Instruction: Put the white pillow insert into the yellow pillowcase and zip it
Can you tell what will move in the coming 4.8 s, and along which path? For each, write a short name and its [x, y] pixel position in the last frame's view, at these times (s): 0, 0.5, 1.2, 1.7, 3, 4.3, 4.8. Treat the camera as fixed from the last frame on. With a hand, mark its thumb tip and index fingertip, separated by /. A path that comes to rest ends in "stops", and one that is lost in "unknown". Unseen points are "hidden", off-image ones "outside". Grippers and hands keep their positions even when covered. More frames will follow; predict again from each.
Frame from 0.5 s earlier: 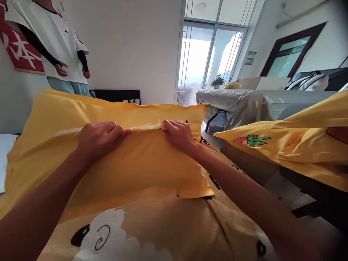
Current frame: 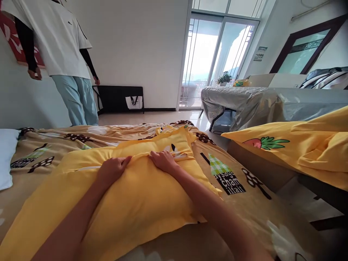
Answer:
yellow pillowcase with pillow inside: [122, 197] [126, 197] [148, 206] [142, 214] [141, 199] [150, 196] [142, 197]
left hand: [132, 159]/[128, 168] [110, 165]/[107, 163] [79, 174]/[81, 176] [90, 186]/[93, 178] [72, 188]/[76, 185] [91, 173]/[94, 177] [86, 180]/[90, 182]
right hand: [150, 157]/[153, 158] [177, 155]/[177, 154] [205, 144]/[202, 145] [146, 191]/[135, 177] [96, 197]/[95, 192] [120, 207]/[114, 192] [163, 175]/[155, 165]

